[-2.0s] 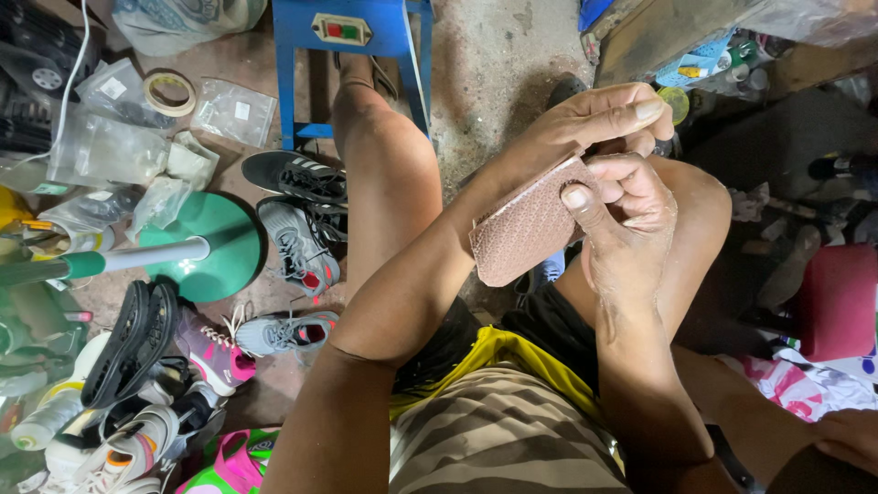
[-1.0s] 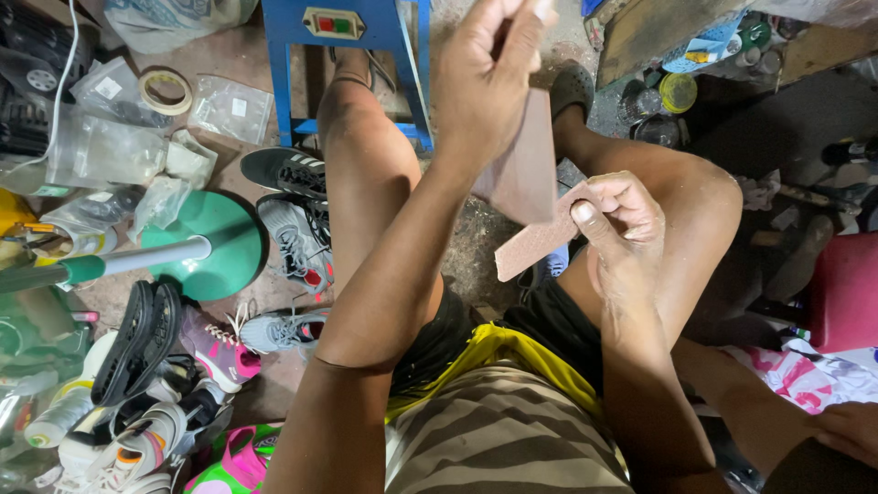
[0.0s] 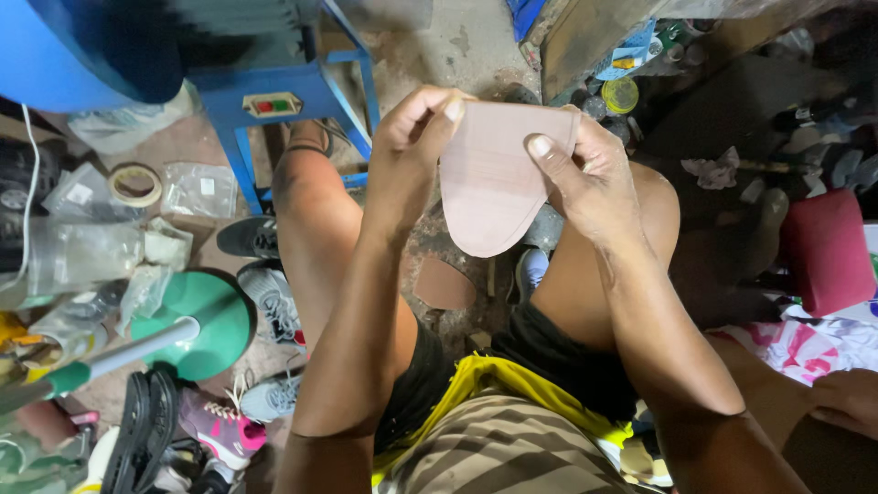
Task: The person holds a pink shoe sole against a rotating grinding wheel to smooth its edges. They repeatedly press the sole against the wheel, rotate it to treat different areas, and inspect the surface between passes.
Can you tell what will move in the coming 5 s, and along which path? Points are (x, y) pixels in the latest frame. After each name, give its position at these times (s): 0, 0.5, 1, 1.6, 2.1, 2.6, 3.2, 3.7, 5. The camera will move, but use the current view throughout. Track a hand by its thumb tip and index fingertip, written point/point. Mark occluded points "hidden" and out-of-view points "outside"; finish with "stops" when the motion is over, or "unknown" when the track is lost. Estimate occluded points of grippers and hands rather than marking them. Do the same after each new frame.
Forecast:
pink shoe sole: (499, 174) (516, 159) (505, 164) (529, 118) (519, 141) (541, 145) (515, 157) (511, 184) (490, 169)
left hand: (458, 106)/(474, 110) (432, 80)/(480, 91) (480, 112)/(482, 106) (513, 141)/(507, 123) (498, 135)/(493, 124) (500, 149)/(503, 144) (461, 108)/(454, 142) outside (321, 19)/outside
right hand: (528, 141)/(520, 132) (567, 115)/(549, 99) (530, 136)/(530, 122) (537, 140)/(540, 116) (535, 142)/(533, 121) (582, 92)/(578, 86) (566, 127)/(559, 116) (539, 147)/(531, 144) (513, 148)/(510, 134)

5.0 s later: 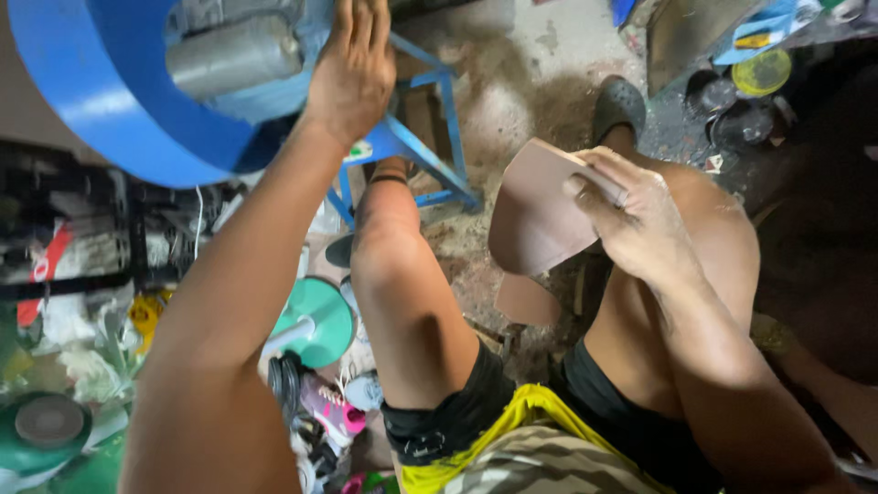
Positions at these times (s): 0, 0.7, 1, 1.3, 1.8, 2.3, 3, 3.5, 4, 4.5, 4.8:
pink shoe sole: (542, 209) (546, 209) (551, 201) (546, 198) (521, 201) (527, 75) (528, 33) (533, 31) (508, 19) outside outside
left hand: (382, 63)/(363, 33) (385, 61)/(388, 55) (413, 116)/(419, 125) (366, 162)/(378, 148) (356, 141)/(377, 131) (517, 58)/(519, 52) (504, 5)/outside (513, 11)/outside (522, 50)/(532, 26) outside outside
right hand: (567, 187)/(567, 169) (581, 180)/(571, 171) (577, 171)/(570, 164) (579, 167)/(576, 168) (553, 192)/(551, 169) (549, 45)/(551, 28) outside outside (546, 21)/outside outside outside

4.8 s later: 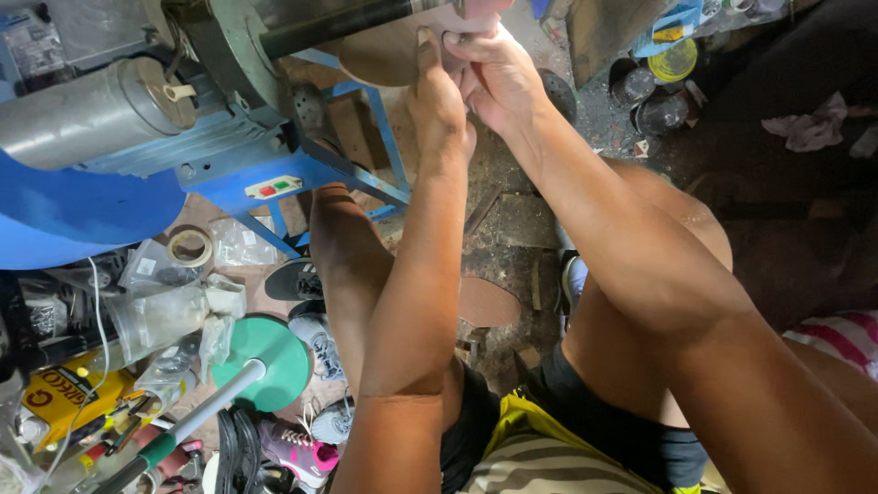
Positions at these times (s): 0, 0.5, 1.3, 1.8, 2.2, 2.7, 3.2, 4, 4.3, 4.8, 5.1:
pink shoe sole: (405, 47) (414, 48) (421, 57) (393, 46) (404, 58) (425, 61) (423, 56) (424, 61) (425, 57) (431, 63) (419, 64)
left hand: (418, 35)/(450, 33) (429, 43)/(448, 41) (437, 60)/(441, 61) (412, 35)/(432, 32) (423, 48)/(443, 46) (436, 59)/(444, 44) (434, 67)/(439, 53) (438, 64)/(444, 52) (440, 68)/(449, 57) (440, 71)/(447, 63) (430, 59)/(447, 52)
right hand: (454, 40)/(451, 5) (460, 46)/(458, 12) (468, 57)/(457, 31) (454, 34)/(445, 18) (460, 49)/(451, 21) (472, 53)/(458, 25) (471, 54)/(459, 11) (477, 49)/(459, 9) (481, 55)/(458, 11) (474, 64)/(469, 33) (471, 68)/(462, 24)

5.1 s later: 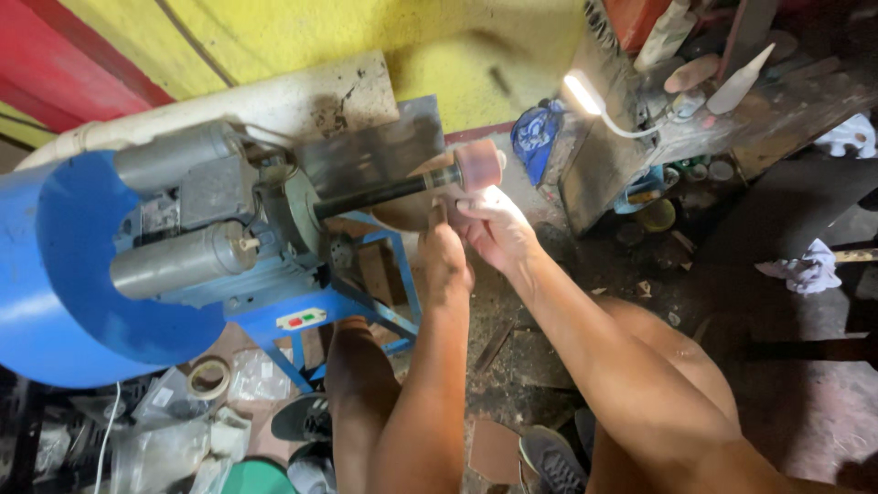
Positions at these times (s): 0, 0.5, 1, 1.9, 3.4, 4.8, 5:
pink shoe sole: (425, 203) (431, 202) (426, 205) (422, 204) (431, 204) (414, 178) (419, 185)
left hand: (434, 199)/(447, 193) (438, 204)/(448, 198) (438, 210)/(446, 207) (436, 207)/(445, 198) (445, 214)/(449, 208) (423, 182)/(437, 175) (427, 188)/(441, 182)
right hand: (463, 205)/(456, 176) (466, 205)/(459, 171) (464, 213)/(457, 178) (462, 200)/(455, 176) (471, 209)/(463, 169) (455, 186)/(451, 158) (456, 191)/(450, 160)

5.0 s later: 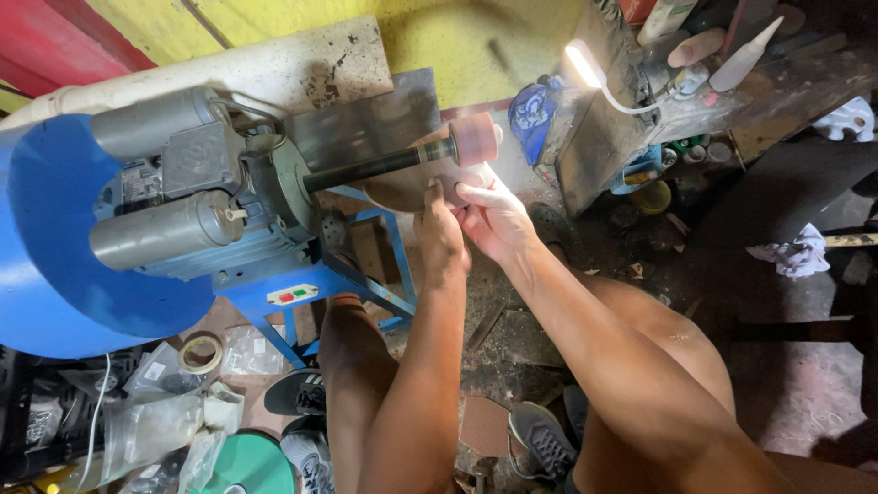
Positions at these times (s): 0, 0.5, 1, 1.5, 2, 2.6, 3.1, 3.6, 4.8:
pink shoe sole: (423, 178) (429, 186) (426, 187) (421, 186) (423, 195) (429, 192) (423, 190) (426, 196) (431, 209)
left hand: (430, 182)/(445, 176) (439, 191)/(453, 187) (438, 196)/(449, 188) (432, 185)/(446, 179) (438, 201)/(452, 196) (441, 203)/(448, 197) (438, 195)/(446, 188) (443, 205)/(444, 193) (447, 221)/(445, 213)
right hand: (461, 187)/(456, 154) (469, 197)/(464, 166) (464, 198)/(461, 178) (461, 185)/(454, 155) (463, 201)/(456, 170) (471, 195)/(462, 175) (465, 188)/(455, 159) (469, 197)/(459, 162) (472, 216)/(467, 176)

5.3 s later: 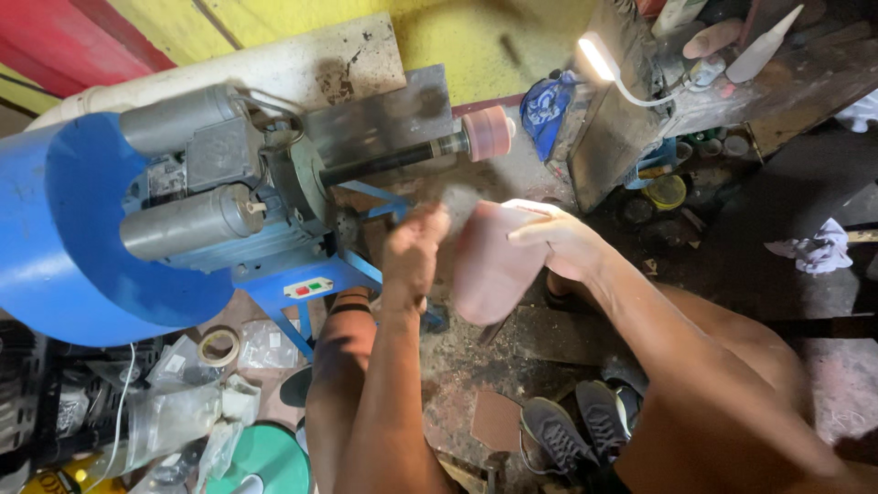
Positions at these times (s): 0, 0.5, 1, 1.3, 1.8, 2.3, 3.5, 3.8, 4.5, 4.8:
pink shoe sole: (497, 261) (540, 295) (562, 308) (568, 321) (575, 318) (493, 301) (502, 261) (512, 270) (479, 235) (469, 210)
left hand: (440, 216)/(440, 204) (490, 248)/(497, 252) (494, 256)/(503, 262) (498, 261)/(510, 264) (516, 270)/(519, 266) (472, 247)/(498, 246) (451, 249)/(462, 198) (473, 216)/(479, 213) (460, 224)/(462, 211) (444, 191)/(451, 182)
right hand: (514, 241)/(493, 214) (534, 255)/(514, 247) (570, 257)/(539, 238) (584, 275)/(554, 251) (592, 282)/(565, 247) (503, 296)/(479, 246) (529, 231)/(510, 212) (506, 222)/(481, 228) (486, 219)/(478, 198) (474, 189)/(470, 168)

